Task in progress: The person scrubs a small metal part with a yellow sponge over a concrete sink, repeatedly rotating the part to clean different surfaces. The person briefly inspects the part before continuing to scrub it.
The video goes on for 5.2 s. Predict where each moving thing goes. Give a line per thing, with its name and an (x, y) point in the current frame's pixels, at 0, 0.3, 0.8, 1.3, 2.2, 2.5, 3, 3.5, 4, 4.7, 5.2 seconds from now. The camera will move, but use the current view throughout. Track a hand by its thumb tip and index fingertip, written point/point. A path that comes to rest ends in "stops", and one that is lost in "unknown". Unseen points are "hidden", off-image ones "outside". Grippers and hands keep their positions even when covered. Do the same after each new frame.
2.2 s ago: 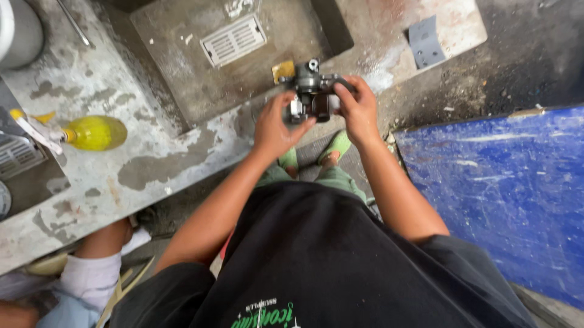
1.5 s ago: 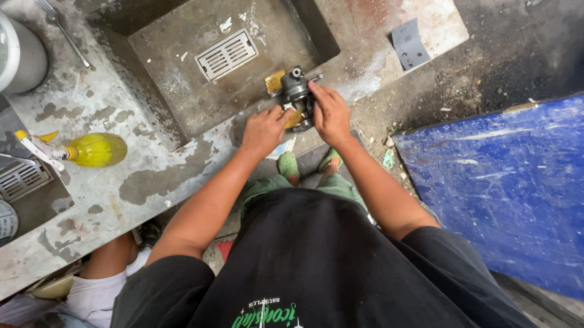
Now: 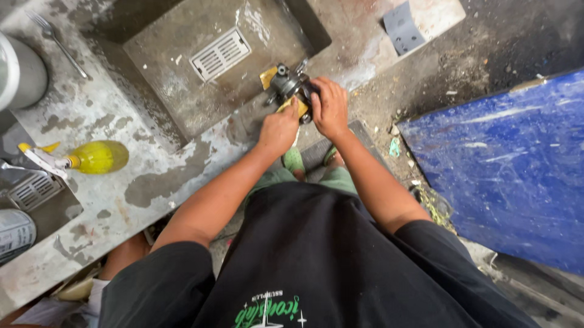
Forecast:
yellow scrubbing sponge: (294, 108) (291, 112) (293, 111) (292, 110) (293, 111) (293, 111) (287, 120) (293, 117) (293, 112) (293, 118) (295, 110)
left hand: (286, 121)/(290, 99) (287, 127)/(292, 103) (289, 123)/(298, 101) (287, 126)/(297, 103) (289, 128)/(298, 105) (287, 127)/(296, 104) (279, 132)/(296, 111) (284, 126)/(298, 106) (285, 128)/(290, 106) (285, 132)/(296, 113) (291, 133)/(298, 106)
right hand: (314, 94)/(314, 80) (314, 94)/(313, 80) (314, 97)/(314, 84) (316, 97)/(315, 85) (314, 105)/(322, 86) stops

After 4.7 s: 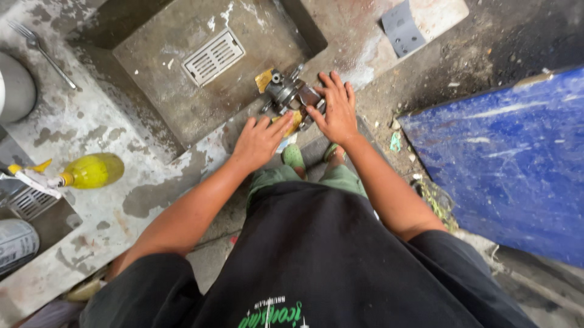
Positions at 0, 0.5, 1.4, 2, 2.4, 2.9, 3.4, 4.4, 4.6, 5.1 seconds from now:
yellow scrubbing sponge: (290, 122) (292, 113) (286, 116) (287, 112) (285, 117) (289, 110) (289, 114) (287, 115) (290, 110) (294, 113)
left hand: (282, 137)/(293, 117) (289, 138)/(295, 109) (280, 133)/(292, 112) (285, 132)/(297, 111) (281, 134)/(296, 114) (284, 130)/(298, 108) (287, 137)/(301, 112) (287, 131)/(299, 112) (294, 132)/(303, 108) (298, 130)/(308, 112)
right hand: (308, 111)/(317, 90) (309, 110)/(317, 89) (309, 108)/(317, 88) (306, 105)/(315, 85) (307, 107)/(315, 86) (308, 102)/(317, 84) stops

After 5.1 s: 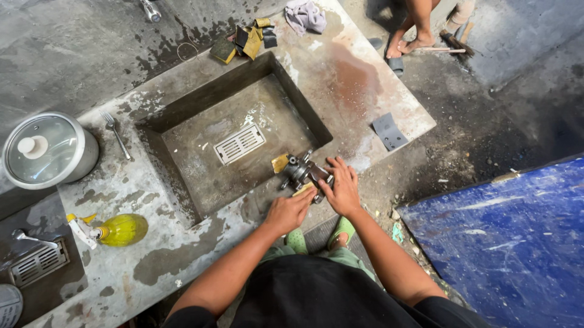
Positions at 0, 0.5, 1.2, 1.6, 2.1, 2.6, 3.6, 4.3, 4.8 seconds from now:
left hand: (307, 207)/(316, 192) (297, 209)/(311, 188) (296, 212)/(312, 191) (296, 213)/(309, 189) (298, 215)/(308, 189) (296, 217)/(308, 191) (297, 216)/(311, 192) stops

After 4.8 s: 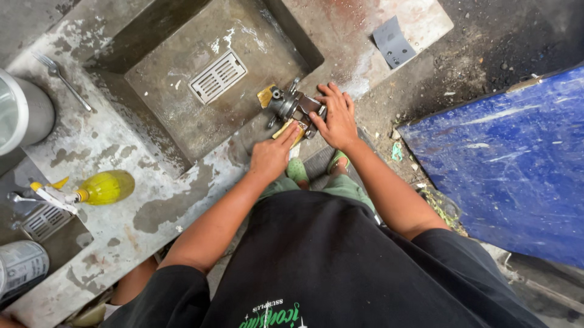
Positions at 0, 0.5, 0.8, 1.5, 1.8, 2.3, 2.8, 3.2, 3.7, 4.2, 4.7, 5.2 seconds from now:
left hand: (289, 148)/(302, 128) (292, 145)/(302, 125) (290, 144)/(302, 123) (293, 143)/(304, 124) (293, 144)/(305, 123) (289, 146)/(303, 127) (290, 142)/(304, 123) (292, 143)/(304, 124) (288, 145)/(303, 127) (290, 141)/(300, 122) (284, 147)/(299, 125) (287, 135)/(290, 127)

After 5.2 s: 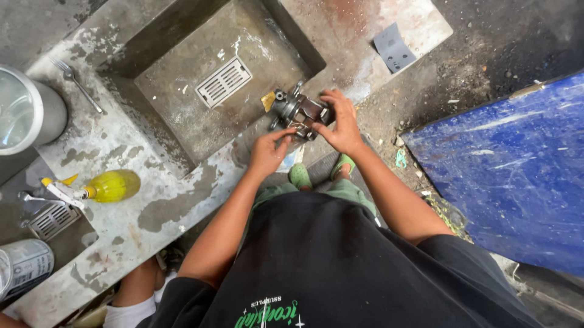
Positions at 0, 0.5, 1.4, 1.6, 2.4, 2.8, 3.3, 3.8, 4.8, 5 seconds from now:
left hand: (289, 139)/(293, 130) (289, 116)/(291, 114) (304, 136)/(289, 86) (306, 134)/(289, 87) (303, 132)/(288, 85) (299, 134)/(277, 87) (295, 125)/(292, 118) (301, 121)/(305, 114) (305, 124)/(305, 120) (300, 125)/(295, 117)
right hand: (314, 126)/(323, 100) (322, 113)/(326, 110) (298, 117)/(309, 97) (314, 110)/(312, 106) (315, 120)/(313, 113) (306, 109)/(303, 104) (310, 110)/(313, 101) (310, 113)/(315, 103) (310, 135)/(316, 113) (314, 127)/(319, 113)

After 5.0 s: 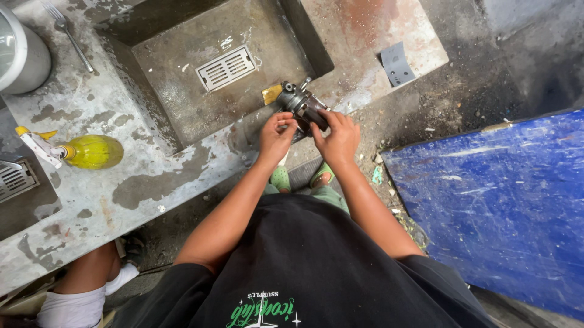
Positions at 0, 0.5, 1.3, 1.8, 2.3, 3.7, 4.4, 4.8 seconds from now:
dark metal brake caliper: (302, 106) (300, 105) (297, 106) (302, 107) (301, 105) (304, 101) (319, 98) (318, 98)
left hand: (297, 122)/(293, 113) (289, 127)/(288, 123) (286, 125)/(286, 120) (283, 121)/(281, 115) (294, 74)/(290, 70) (291, 81)/(288, 81) (303, 93)/(299, 77) (299, 83)/(293, 68)
right hand: (312, 125)/(319, 112) (310, 119)/(314, 109) (300, 115)/(310, 106) (317, 128)/(325, 121) (325, 104)/(322, 117) (288, 127)/(296, 130) (361, 112)/(354, 113) (311, 156)/(317, 146)

